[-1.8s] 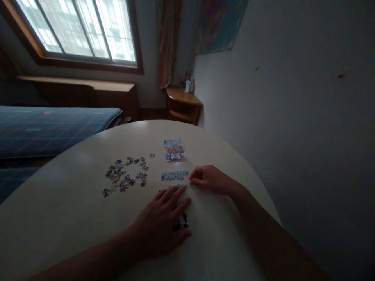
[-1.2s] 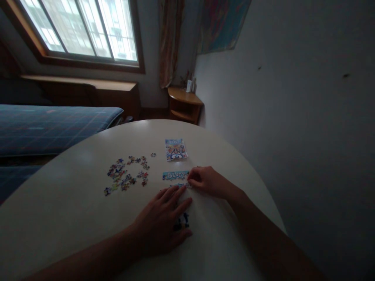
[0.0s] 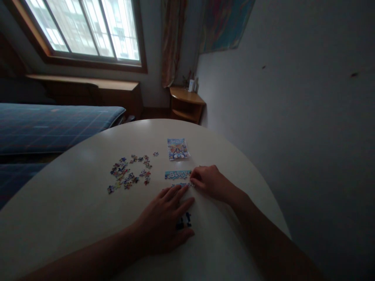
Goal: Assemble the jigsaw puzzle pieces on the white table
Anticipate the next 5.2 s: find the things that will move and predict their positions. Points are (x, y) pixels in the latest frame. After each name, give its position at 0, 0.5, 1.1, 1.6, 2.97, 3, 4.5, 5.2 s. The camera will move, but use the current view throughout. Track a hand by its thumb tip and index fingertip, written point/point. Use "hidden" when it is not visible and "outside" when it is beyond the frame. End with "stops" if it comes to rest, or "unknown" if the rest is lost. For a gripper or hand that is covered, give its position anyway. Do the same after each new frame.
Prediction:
dark multicolored jigsaw piece: (191, 179) (190, 176) (189, 177) (194, 179) (201, 178) stops
light blue jigsaw piece: hidden hidden hidden hidden (201, 168) (201, 168) (195, 170) (182, 181)
right hand: (192, 180)/(190, 180) (191, 178)/(190, 178) (191, 178)/(189, 179) (195, 183)/(194, 182) (202, 171)/(201, 168) (202, 171)/(201, 168) (198, 171)/(191, 167) (185, 187)/(183, 180)

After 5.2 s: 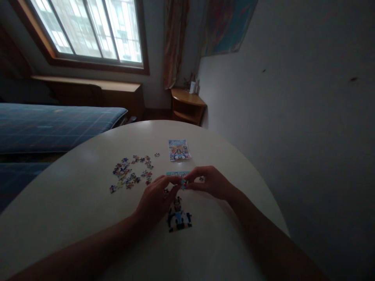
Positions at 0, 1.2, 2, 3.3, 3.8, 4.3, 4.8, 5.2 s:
light blue jigsaw piece: (183, 182) (181, 182) (190, 173) (190, 173) (190, 173) (190, 173) hidden hidden
left hand: (177, 185)/(180, 180) (179, 186)/(179, 177) (187, 206)/(188, 184) stops
right hand: (186, 188)/(184, 180) (180, 194)/(180, 183) (191, 176)/(188, 174) (199, 180)/(198, 178) (194, 185)/(194, 182) (194, 182)/(194, 179) stops

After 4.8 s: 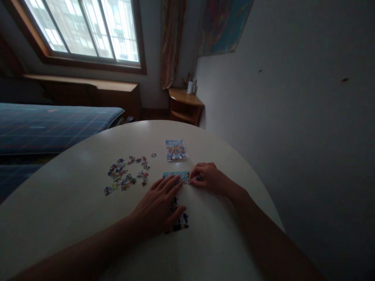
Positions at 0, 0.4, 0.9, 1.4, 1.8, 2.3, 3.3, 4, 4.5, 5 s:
short row of joined blue-green jigsaw pieces: (186, 181) (185, 181) (185, 180) (185, 181) (185, 181) (184, 180) (181, 181) (179, 181) stops
left hand: (183, 207)/(184, 184) (182, 205)/(183, 185) (181, 206)/(184, 184) (181, 204)/(184, 181) (181, 205)/(184, 182) (181, 204)/(184, 185) (171, 195)/(178, 187) (169, 186)/(175, 181) (169, 182)/(172, 184) (169, 183)/(170, 182)
right hand: (191, 183)/(191, 180) (191, 183)/(192, 179) (191, 183)/(191, 179) (191, 182)/(190, 178) (191, 183)/(189, 179) (190, 183)/(188, 178) (189, 183)/(184, 181) (186, 183)/(183, 180) (183, 185)/(182, 180) (182, 185)/(180, 181)

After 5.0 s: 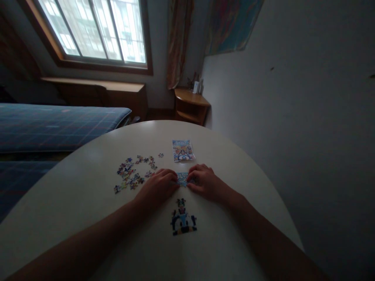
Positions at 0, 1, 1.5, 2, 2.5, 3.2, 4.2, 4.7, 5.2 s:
short row of joined blue-green jigsaw pieces: (183, 183) (188, 183) (191, 182) (192, 182) (194, 183) (194, 183) (194, 183) hidden hidden
left hand: (176, 184)/(177, 183) (180, 190)/(185, 184) (183, 196)/(187, 185) (186, 197)/(193, 183) (184, 197)/(191, 183) (182, 196)/(189, 181) (170, 186)/(179, 182) (144, 172)/(144, 169) (131, 170)/(133, 163)
right hand: (189, 186)/(187, 182) (189, 185)/(185, 184) (199, 186)/(196, 181) (197, 184)/(193, 184) (199, 184)/(194, 177) (207, 187)/(201, 176) (212, 177)/(211, 177) (190, 179)/(187, 171) (183, 177)/(184, 172)

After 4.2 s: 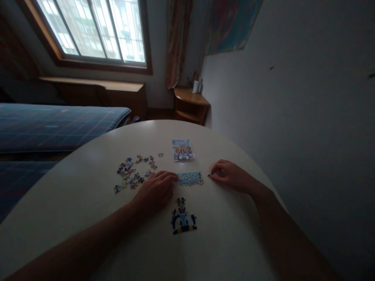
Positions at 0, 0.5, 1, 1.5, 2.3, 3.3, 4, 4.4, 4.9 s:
small pale jigsaw piece: (161, 155) (161, 155) (161, 155) (161, 155) (161, 155) (164, 157) (176, 177) (177, 176) (180, 178)
pile of loose jigsaw pieces: (135, 173) (135, 173) (135, 173) (140, 171) (143, 173) (144, 169) stops
left hand: (170, 185)/(179, 181) (144, 171)/(144, 168) (131, 169)/(132, 163) (134, 170)/(137, 163) (152, 167)/(147, 153) (164, 162)/(166, 161) (176, 180)/(174, 169) (177, 181)/(177, 174) (178, 183)/(178, 178)
right hand: (212, 177)/(211, 176) (190, 179)/(186, 171) (183, 177)/(184, 172) (188, 178)/(184, 174) (187, 180)/(183, 174) (187, 181)/(183, 174) (179, 183)/(177, 176) (184, 179)/(175, 178) (184, 176)/(182, 176)

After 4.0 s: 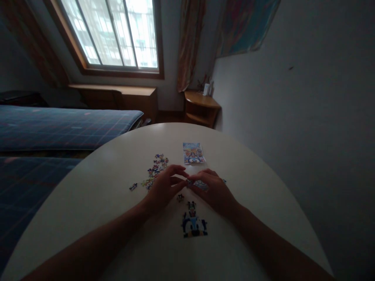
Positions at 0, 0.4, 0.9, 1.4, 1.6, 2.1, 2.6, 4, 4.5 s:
left hand: (187, 184)/(184, 172) (187, 184)/(188, 177) (188, 186)/(189, 181) (188, 186)/(187, 182) (189, 185)/(187, 182) (190, 186)/(187, 183) (190, 186)/(193, 179) (185, 188)/(185, 186) (186, 192)/(186, 190)
right hand: (190, 187)/(188, 180) (195, 183)/(186, 182) (194, 180)/(192, 180) (194, 186)/(190, 179) (194, 187)/(190, 180) (194, 188)/(192, 181) (193, 189)/(194, 181) (196, 187)/(192, 181) (195, 191)/(190, 186)

